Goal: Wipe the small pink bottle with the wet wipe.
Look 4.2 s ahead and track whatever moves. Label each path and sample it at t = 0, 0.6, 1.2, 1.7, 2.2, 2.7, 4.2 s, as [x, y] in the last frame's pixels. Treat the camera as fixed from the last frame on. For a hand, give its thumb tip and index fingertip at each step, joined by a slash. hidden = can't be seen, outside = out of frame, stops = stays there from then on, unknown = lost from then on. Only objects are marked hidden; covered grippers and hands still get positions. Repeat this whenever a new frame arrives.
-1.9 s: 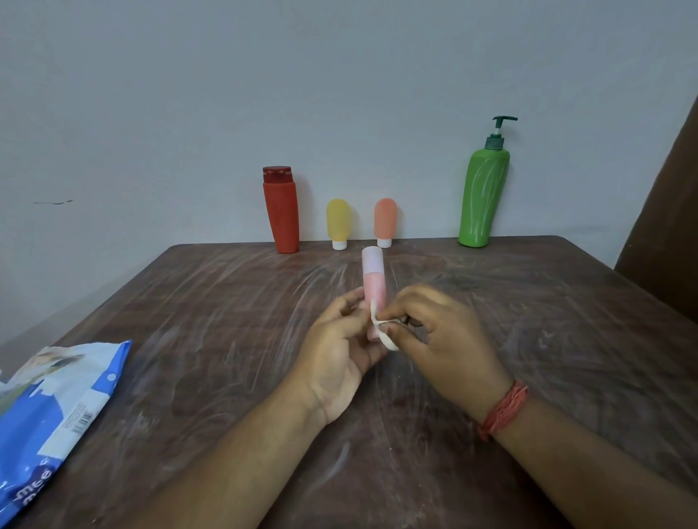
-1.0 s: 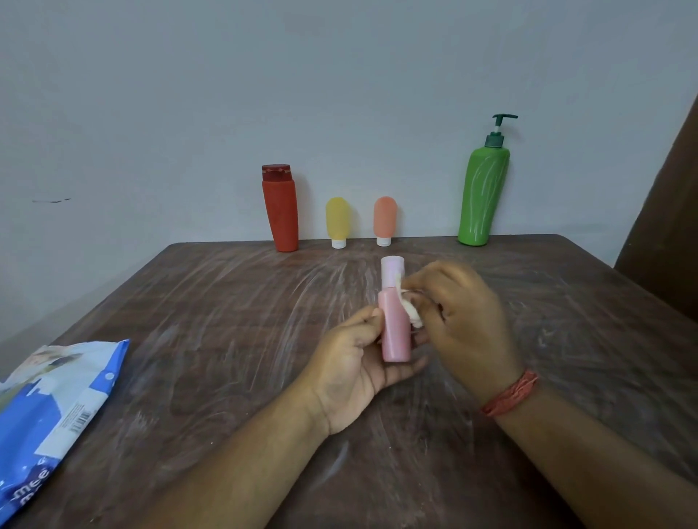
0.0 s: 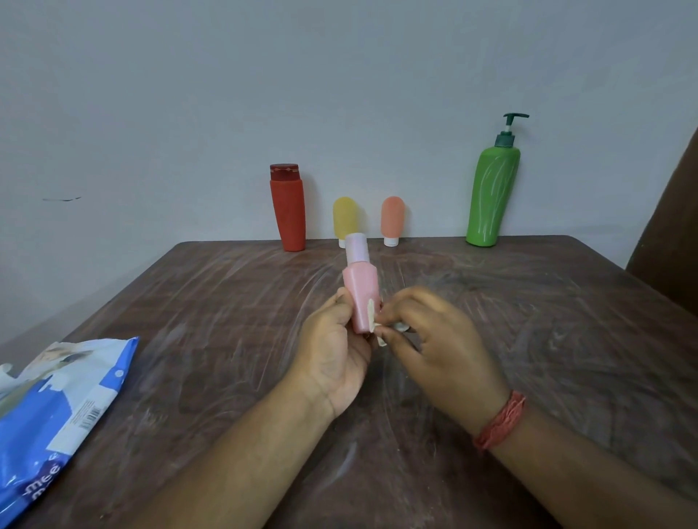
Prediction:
small pink bottle: [361, 284] [403, 312] [398, 307] [393, 308] [386, 295] [398, 308] [392, 297]
white wet wipe: [375, 323] [405, 282] [419, 284] [415, 292] [398, 307] [413, 300] [405, 295]
left hand: [349, 291]/[373, 284] [391, 310]/[409, 314] [380, 308]/[404, 311] [376, 315]/[384, 303] [406, 320]/[392, 291] [399, 324]/[404, 309] [399, 315]/[400, 295]
right hand: [381, 329]/[381, 324] [422, 293]/[418, 290] [422, 292]/[421, 290] [411, 298]/[414, 294] [401, 307]/[401, 307] [416, 300]/[414, 296] [414, 306]/[412, 303]

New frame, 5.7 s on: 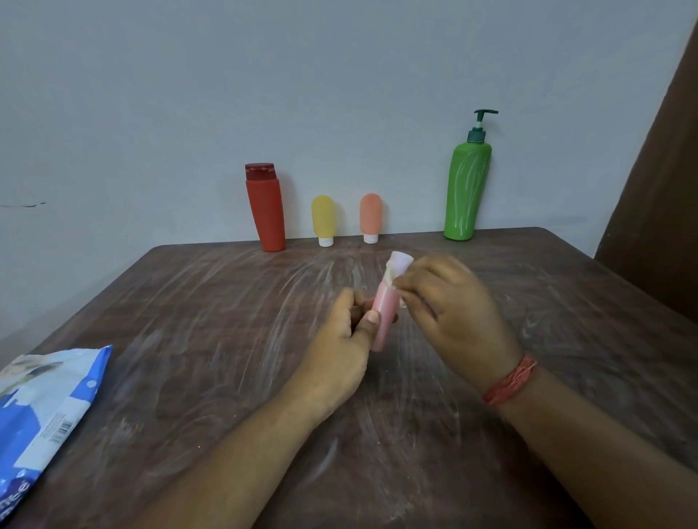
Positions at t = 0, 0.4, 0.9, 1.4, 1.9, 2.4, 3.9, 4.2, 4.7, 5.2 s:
small pink bottle: [387, 301] [387, 300] [379, 299] [360, 288] [375, 296] [364, 293] [383, 306] [386, 304] [379, 297] [388, 321]
white wet wipe: [392, 277] [406, 262] [391, 277] [366, 301] [377, 289] [374, 291] [396, 277] [392, 279] [417, 261] [410, 313]
left hand: [375, 306]/[384, 307] [367, 309]/[383, 311] [362, 306]/[383, 304] [346, 300]/[363, 297] [365, 309]/[381, 303] [361, 305]/[367, 301] [376, 316]/[378, 290] [389, 319]/[387, 288] [350, 321]/[373, 286] [344, 326]/[382, 303]
right hand: [406, 290]/[401, 284] [418, 275]/[411, 268] [412, 287]/[398, 282] [383, 312]/[372, 306] [396, 297]/[386, 292] [390, 301]/[382, 296] [401, 289]/[397, 282] [404, 290]/[399, 282] [433, 263]/[420, 257] [417, 306]/[403, 308]

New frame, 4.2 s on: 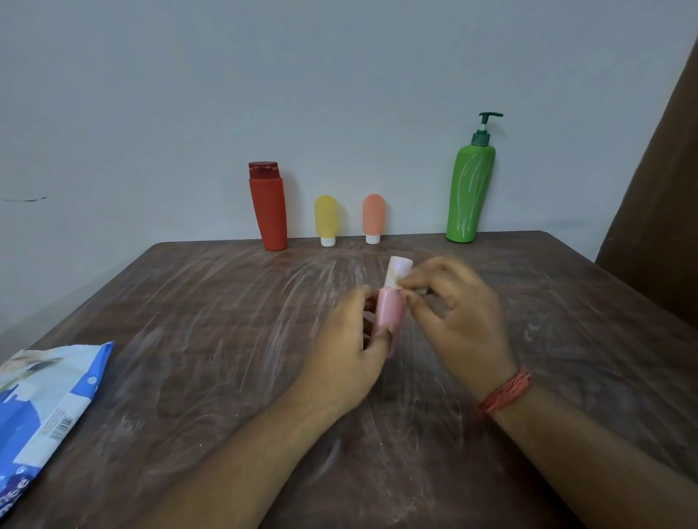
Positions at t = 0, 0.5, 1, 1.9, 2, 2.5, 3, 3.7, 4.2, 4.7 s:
small pink bottle: [390, 305] [383, 298] [391, 322] [373, 308] [366, 302] [379, 301] [358, 288] [356, 279] [355, 274] [365, 275]
white wet wipe: [397, 280] [422, 262] [413, 315] [406, 274] [402, 281] [389, 291] [344, 344] [377, 317] [371, 323] [385, 309]
left hand: [393, 320]/[392, 288] [354, 322]/[378, 287] [347, 326]/[386, 304] [356, 318]/[366, 292] [353, 312]/[361, 291] [360, 303]/[373, 295] [343, 304]/[347, 284] [349, 294]/[349, 266] [345, 294]/[347, 268] [347, 295]/[350, 283]
right hand: [408, 291]/[404, 283] [437, 265]/[425, 259] [421, 308]/[407, 309] [422, 284]/[410, 275] [421, 285]/[408, 276] [401, 300]/[388, 286] [367, 344]/[348, 341] [374, 318]/[372, 313] [371, 323]/[374, 318] [378, 311]/[386, 304]

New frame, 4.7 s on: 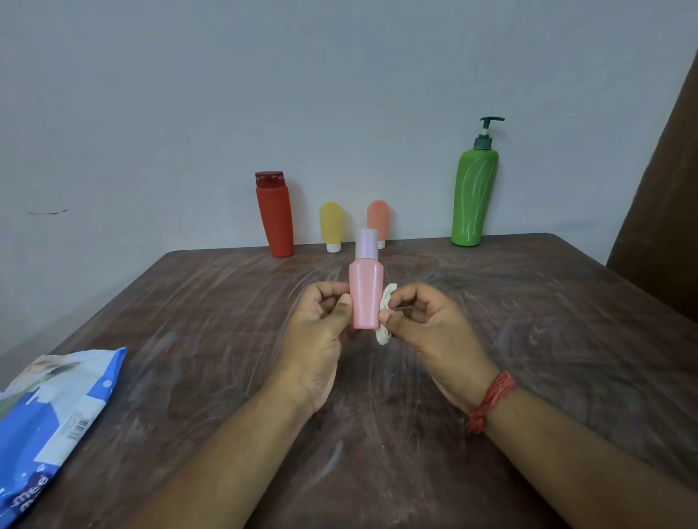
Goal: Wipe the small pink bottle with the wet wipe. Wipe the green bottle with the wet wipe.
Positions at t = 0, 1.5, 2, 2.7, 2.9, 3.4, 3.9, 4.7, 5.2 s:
small pink bottle: [366, 280] [420, 227] [421, 220] stops
white wet wipe: [386, 313] [473, 233] [482, 235] [484, 234] [485, 234] [516, 229] [527, 226] [500, 213] [395, 287]
green pump bottle: [474, 191] [474, 191] [474, 191] [474, 191] [474, 191] [474, 191] [472, 188] [428, 215] [348, 277]
left hand: [349, 300]/[352, 289] [416, 240]/[412, 242] [419, 232]/[409, 227] [419, 236]/[410, 227] [425, 239]/[406, 230] [463, 231]/[438, 220] [477, 234]/[449, 219] [450, 272]/[436, 257] [366, 349]/[354, 315]
right hand: [379, 315]/[387, 308] [470, 238]/[474, 230] [480, 241]/[485, 231] [480, 239]/[488, 230] [482, 240]/[489, 230] [512, 234]/[522, 225] [524, 229]/[534, 222] [500, 218]/[508, 210] [402, 292]/[394, 269]

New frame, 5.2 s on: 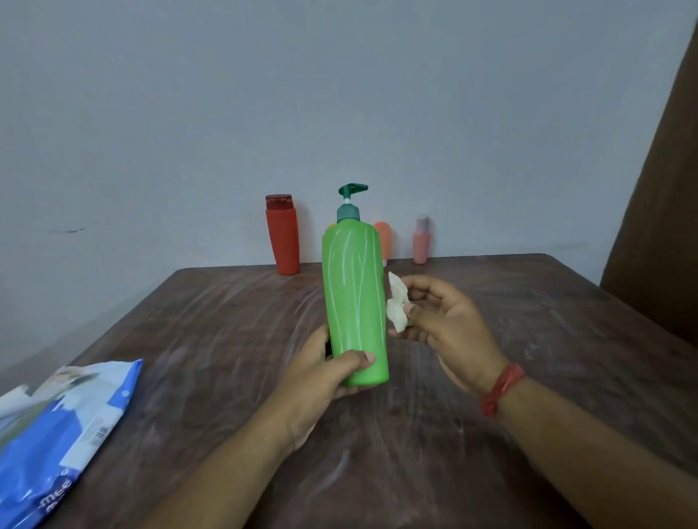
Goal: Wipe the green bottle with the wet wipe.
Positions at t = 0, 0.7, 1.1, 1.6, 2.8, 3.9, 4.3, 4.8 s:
white wet wipe: [397, 303] [412, 314] [391, 316] [405, 303] [452, 270] [446, 261] [457, 251] [468, 243]
green pump bottle: [354, 293] [369, 300] [370, 298] [377, 299] [408, 311] [421, 311] [431, 314] [435, 314]
left hand: [371, 361]/[359, 330] [376, 367]/[369, 339] [379, 366]/[372, 332] [384, 369]/[374, 333] [386, 385]/[385, 336] [401, 392]/[389, 351] stops
right hand: [404, 308]/[396, 286] [414, 304]/[411, 301] [404, 313]/[396, 309] [407, 313]/[400, 291] [456, 275]/[450, 264] [458, 272]/[452, 262] [480, 260]/[471, 253] [493, 261]/[480, 239]

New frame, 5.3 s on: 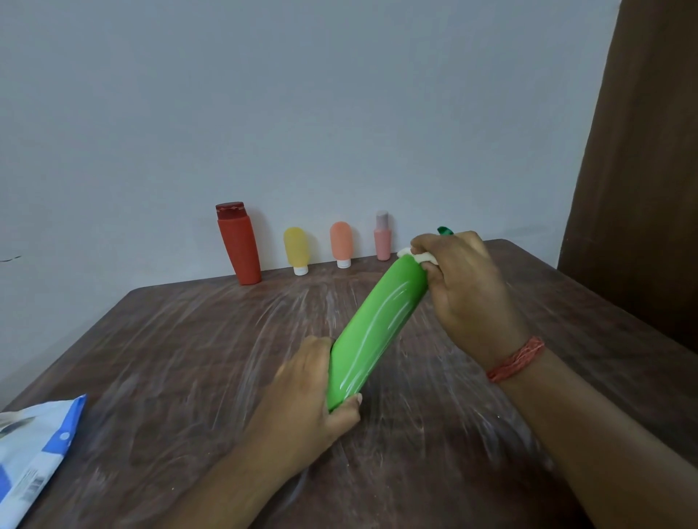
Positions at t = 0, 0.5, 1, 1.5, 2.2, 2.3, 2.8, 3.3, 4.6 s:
white wet wipe: [419, 256] [424, 259] [416, 263] [422, 250] [442, 244] [437, 247] [422, 238] [429, 253] [374, 300]
green pump bottle: [381, 319] [383, 320] [384, 320] [371, 311] [383, 327] [379, 326] [383, 334] [374, 325] [343, 307]
left hand: [364, 400]/[344, 368] [365, 401]/[345, 366] [367, 397]/[348, 358] [355, 392]/[340, 354] [352, 398]/[360, 352] [349, 397]/[359, 354] [347, 406]/[359, 366] [360, 399]/[360, 362] [335, 375]/[334, 336]
right hand: [436, 267]/[416, 244] [445, 264]/[420, 224] [444, 278]/[421, 233] [434, 264]/[423, 251] [438, 252]/[441, 241] [431, 255]/[434, 249] [426, 261]/[407, 247] [422, 256]/[420, 251] [380, 304]/[375, 293]

